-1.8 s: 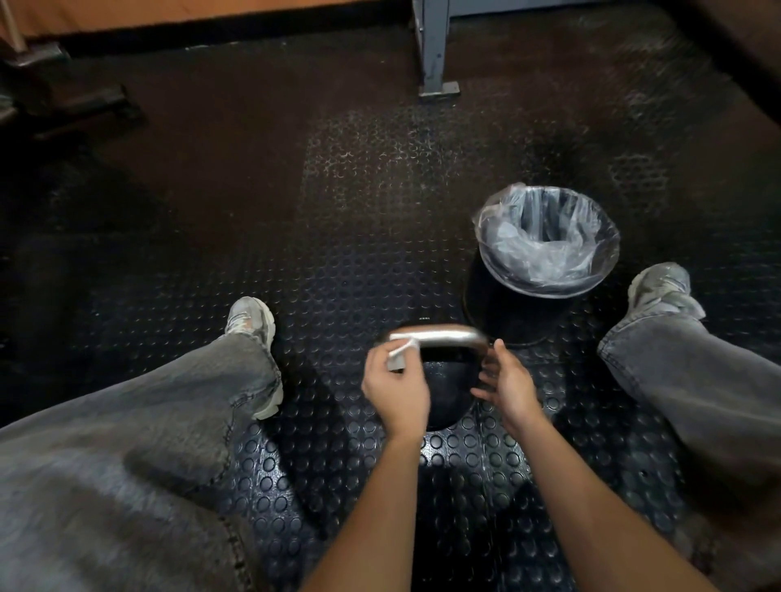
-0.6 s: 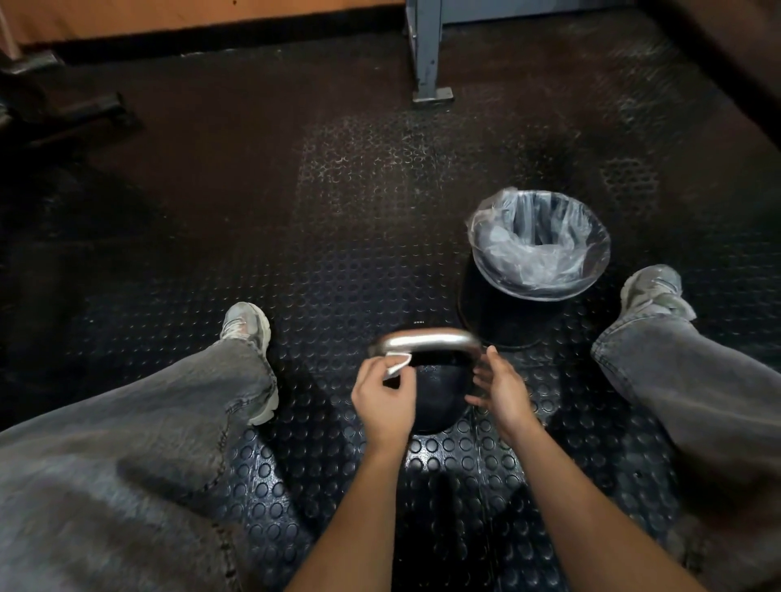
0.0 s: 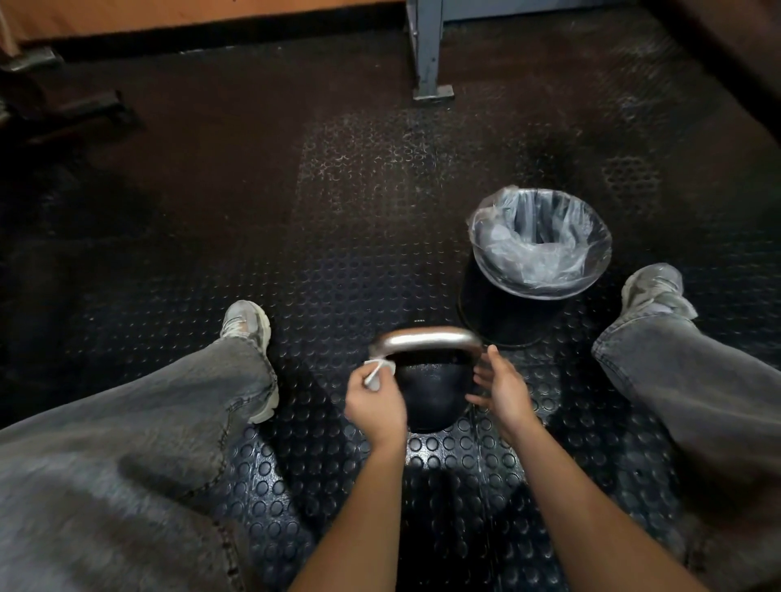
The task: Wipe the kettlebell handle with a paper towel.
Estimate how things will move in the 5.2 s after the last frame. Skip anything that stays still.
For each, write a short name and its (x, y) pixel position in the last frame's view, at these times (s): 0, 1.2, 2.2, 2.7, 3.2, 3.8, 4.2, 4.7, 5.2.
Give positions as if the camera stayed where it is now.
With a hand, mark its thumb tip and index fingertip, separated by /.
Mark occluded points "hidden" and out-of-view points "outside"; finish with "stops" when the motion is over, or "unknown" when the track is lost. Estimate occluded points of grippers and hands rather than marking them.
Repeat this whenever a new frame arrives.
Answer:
folded white paper towel: (377, 372) (390, 369) (396, 360) (412, 358) (422, 349) (416, 361) (431, 341) (422, 357) (465, 374)
left hand: (382, 368)/(381, 365) (396, 363)/(394, 359) (405, 357)/(405, 355) (418, 362)/(423, 354) (430, 357)/(433, 346) (422, 361)/(424, 353) (440, 346)/(439, 333) (431, 352)/(428, 345) (468, 378)/(471, 367)
right hand: (492, 348)/(477, 354) (466, 378)/(471, 368) (466, 379)/(471, 369) (466, 379)/(471, 367) (467, 378)/(470, 367) (465, 380)/(469, 370) (468, 380)/(471, 368) (467, 379)/(469, 367) (489, 350)/(461, 363)

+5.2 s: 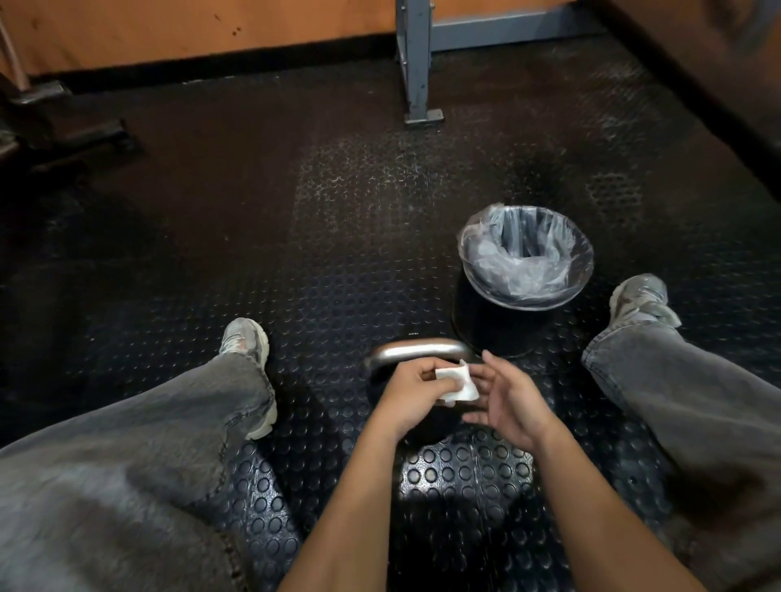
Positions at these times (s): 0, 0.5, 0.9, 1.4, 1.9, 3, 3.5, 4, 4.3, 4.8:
folded white paper towel: (456, 383) (447, 391) (458, 373) (455, 371) (454, 377) (461, 369) (460, 371) (456, 370) (438, 364) (455, 367)
left hand: (459, 387)/(462, 377) (335, 331)/(340, 329) (351, 366)/(375, 375) (362, 367)/(380, 372) stops
right hand: (479, 360)/(453, 373) (451, 388)/(452, 384) (456, 374)/(451, 363) (453, 375)/(448, 366) (453, 385)/(450, 379) (459, 377)/(451, 365) (462, 390)/(459, 381) (454, 382)/(462, 376) (436, 378)/(444, 363) (451, 378)/(455, 361)

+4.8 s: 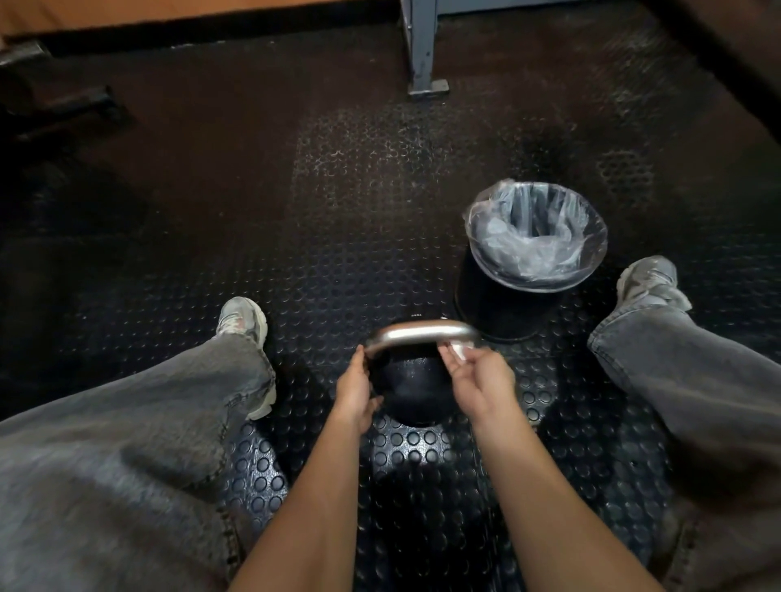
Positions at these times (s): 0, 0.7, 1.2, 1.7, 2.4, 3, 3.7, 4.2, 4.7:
folded white paper towel: (460, 349) (442, 347) (460, 358) (444, 348) (457, 349) (436, 347) (445, 350) (434, 350) (440, 346)
right hand: (456, 360)/(460, 343) (440, 357)/(449, 352) (461, 368)/(460, 358) (444, 360)/(448, 345) (452, 360)/(461, 342) (439, 357)/(447, 351) (454, 362)/(463, 355) (433, 366)/(446, 363) (438, 354)/(446, 343)

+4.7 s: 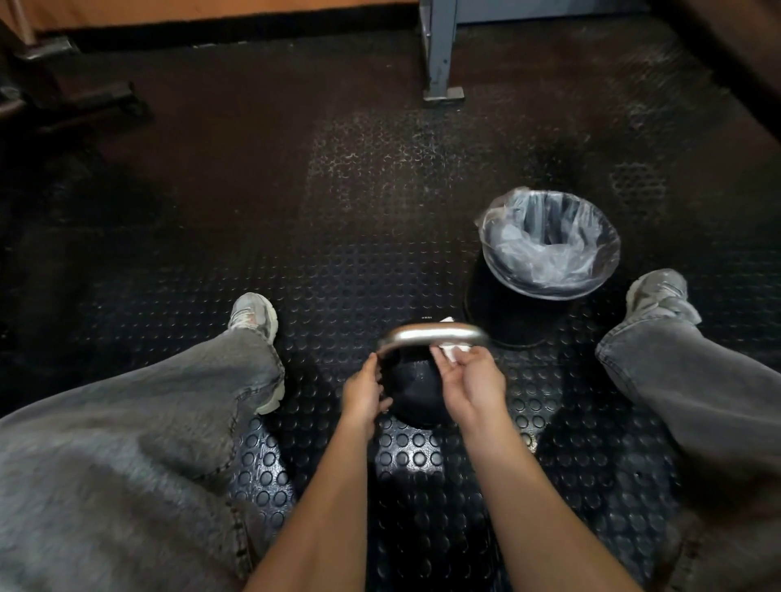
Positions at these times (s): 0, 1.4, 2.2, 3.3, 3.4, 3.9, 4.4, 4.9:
folded white paper towel: (451, 349) (427, 358) (401, 358) (414, 347) (421, 355) (403, 350) (395, 361) (418, 354)
left hand: (375, 359)/(387, 366) (424, 358)/(429, 345) (402, 357)/(404, 350) (403, 353)/(399, 348) (411, 353)/(378, 356) (386, 349)/(394, 356) (388, 358)/(402, 366) (404, 357)/(363, 352)
right hand: (449, 356)/(458, 346) (480, 383)/(472, 350) (478, 384)/(478, 347) (478, 388)/(480, 349) (477, 389)/(482, 348) (477, 389)/(482, 352) stops

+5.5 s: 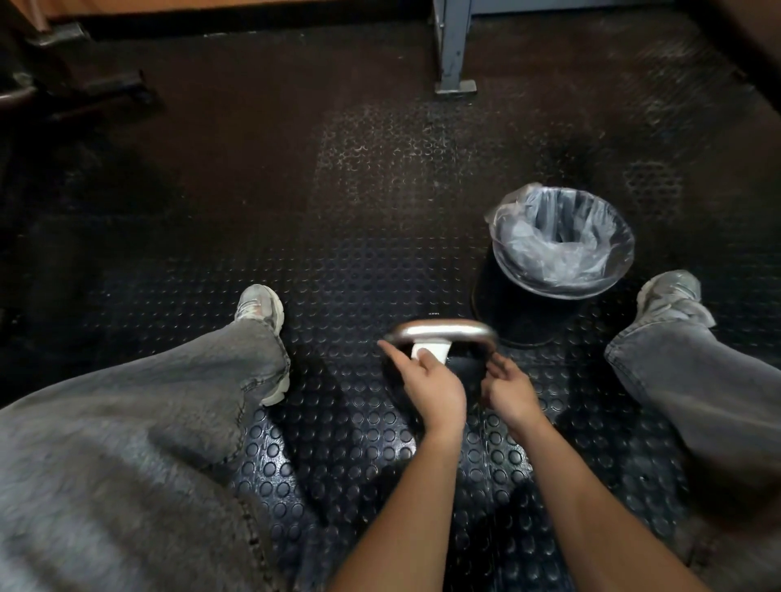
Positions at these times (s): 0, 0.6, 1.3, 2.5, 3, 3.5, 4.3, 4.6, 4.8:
folded white paper towel: (432, 352) (415, 343) (410, 347) (405, 352) (453, 354) (413, 345) (414, 345) (436, 353) (448, 356)
left hand: (420, 353)/(385, 351) (403, 348)/(402, 347) (398, 351)/(405, 346) (395, 348)/(411, 366) (427, 351)/(382, 342) (410, 348)/(413, 341) (407, 350)/(406, 343) (419, 351)/(379, 337) (427, 347)/(422, 318)
right hand: (483, 387)/(492, 354) (481, 389)/(493, 356) (482, 387)/(490, 359) (482, 386)/(489, 361) (484, 390)/(491, 361) (482, 389)/(491, 361) (483, 388)/(489, 362) (486, 376)/(486, 354) (495, 361)/(495, 341)

